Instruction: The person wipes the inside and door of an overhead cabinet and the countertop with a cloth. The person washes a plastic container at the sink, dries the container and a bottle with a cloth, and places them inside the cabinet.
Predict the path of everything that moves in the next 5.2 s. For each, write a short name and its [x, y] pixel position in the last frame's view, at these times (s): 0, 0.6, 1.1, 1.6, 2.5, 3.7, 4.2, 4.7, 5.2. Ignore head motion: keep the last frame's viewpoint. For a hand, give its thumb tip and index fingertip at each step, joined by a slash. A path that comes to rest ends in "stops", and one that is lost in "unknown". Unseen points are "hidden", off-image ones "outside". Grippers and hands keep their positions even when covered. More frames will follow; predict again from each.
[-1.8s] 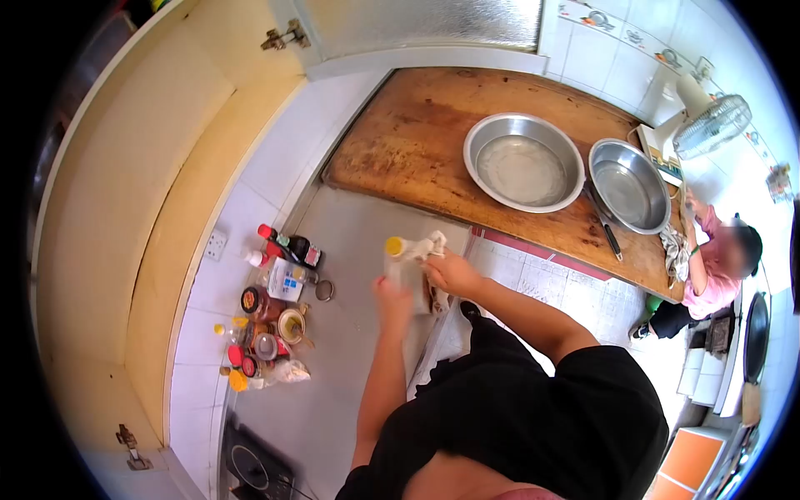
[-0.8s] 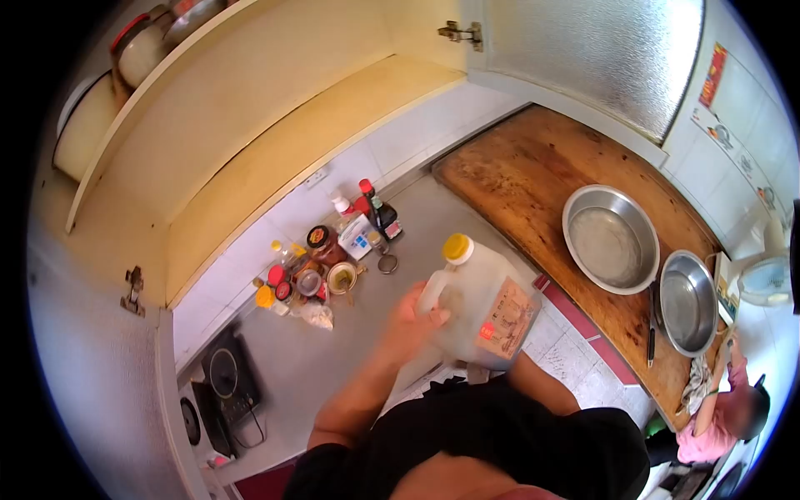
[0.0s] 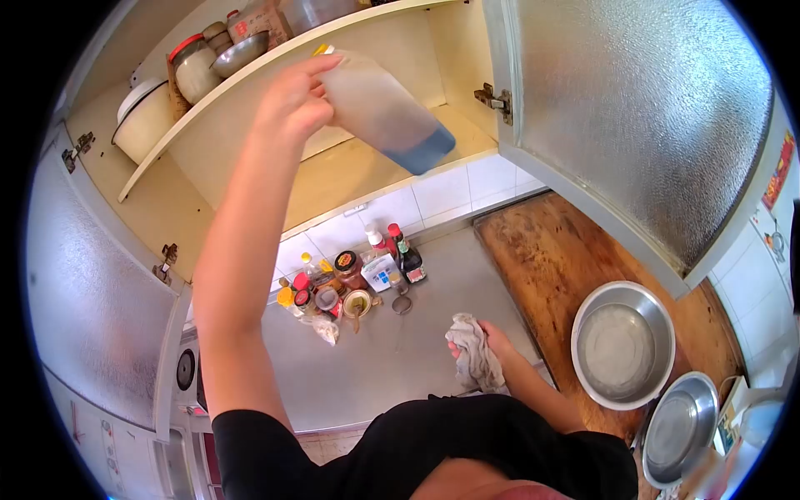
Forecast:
translucent plastic jug with yellow cap: [381, 110] [424, 88] [382, 109] [326, 143] [391, 107] [449, 88] [448, 119] stops
white cloth with red stripes: [474, 354] [505, 303] [480, 253] [412, 83] [310, 204] [313, 192] [400, 304] [375, 284] [375, 284]
dark sauce bottle with red cap: [409, 257] [409, 257] [409, 257] [409, 257] [409, 257] [409, 257] [409, 257] [411, 259] [424, 327]
left hand: [337, 55]/[340, 59] [419, 42]/[416, 43] [365, 58]/[367, 58] [291, 94]/[297, 95] [368, 54]/[368, 57] [428, 43]/[411, 36] [421, 351]/[423, 338] [390, 358]/[387, 347] [419, 334]/[399, 311]
right hand: [477, 321]/[456, 327] [492, 304]/[476, 310] [476, 300]/[473, 292] [414, 91]/[415, 80] [468, 196]/[450, 200] [447, 240]/[440, 236] [444, 310]/[448, 298] [396, 243]/[406, 233] [406, 318]/[410, 305]

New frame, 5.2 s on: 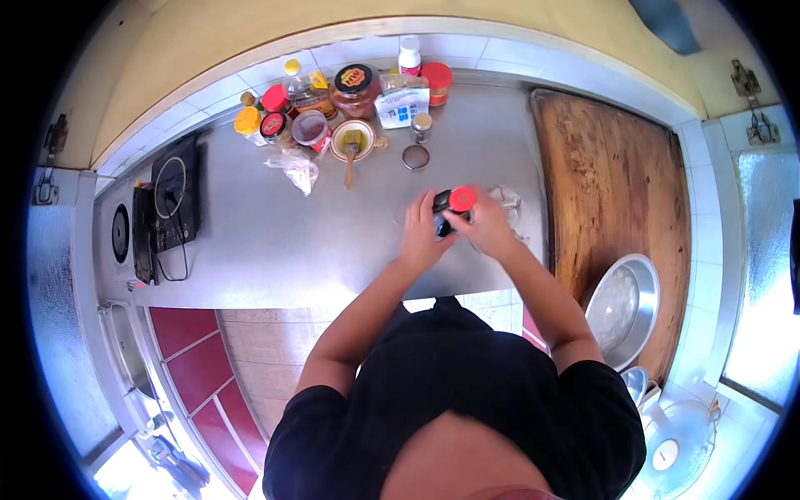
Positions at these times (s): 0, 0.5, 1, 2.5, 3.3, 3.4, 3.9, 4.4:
white cloth with red stripes: [505, 205] [494, 231] [417, 224] [457, 213] [513, 193] [506, 193] [495, 230] [509, 258]
dark sauce bottle with red cap: [450, 211] [444, 233] hidden [455, 210] [493, 224] [492, 214] [489, 231] [494, 211]
left hand: [453, 231]/[436, 193] [458, 238]/[443, 210] [452, 238]/[453, 216] [459, 262]/[440, 200] [498, 268]/[463, 203] [492, 247]/[454, 191] [486, 280]/[481, 214] [482, 276]/[469, 195]
right hand: [450, 214]/[459, 194] [493, 237]/[502, 225] [436, 225]/[446, 201] [476, 198]/[488, 151] [517, 137]/[536, 117] [506, 137]/[549, 125] [494, 220]/[487, 180] [501, 242]/[491, 197]

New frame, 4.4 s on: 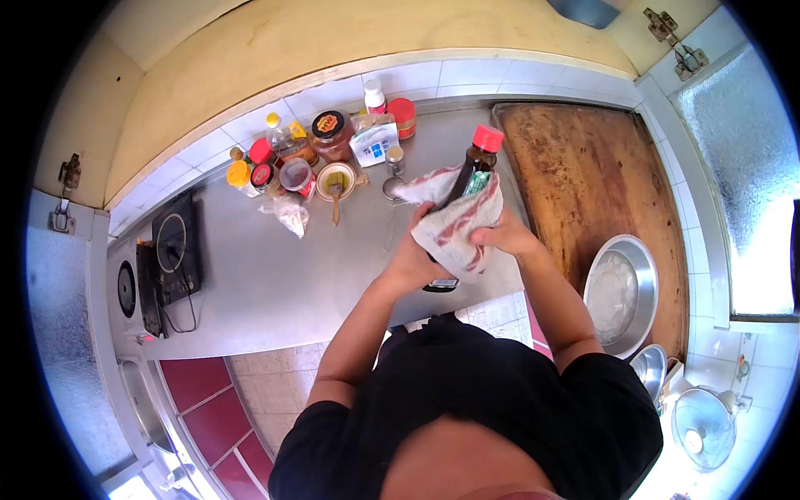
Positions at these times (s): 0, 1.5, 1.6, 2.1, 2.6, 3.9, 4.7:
white cloth with red stripes: [459, 225] [488, 244] [504, 227] [509, 253] [504, 259] [536, 229] [528, 227]
dark sauce bottle with red cap: [460, 210] [487, 199] [506, 210] [503, 242] [539, 253] outside outside
left hand: [463, 273]/[438, 204] [462, 146]/[447, 138] [496, 183]/[478, 175] [508, 235]/[503, 233] [551, 231]/[538, 194] unknown
right hand: [473, 237]/[458, 201] [489, 227]/[493, 197] [506, 210]/[482, 193] [503, 234]/[483, 222] [506, 231]/[481, 224] [543, 197]/[539, 212] [537, 221]/[526, 227]

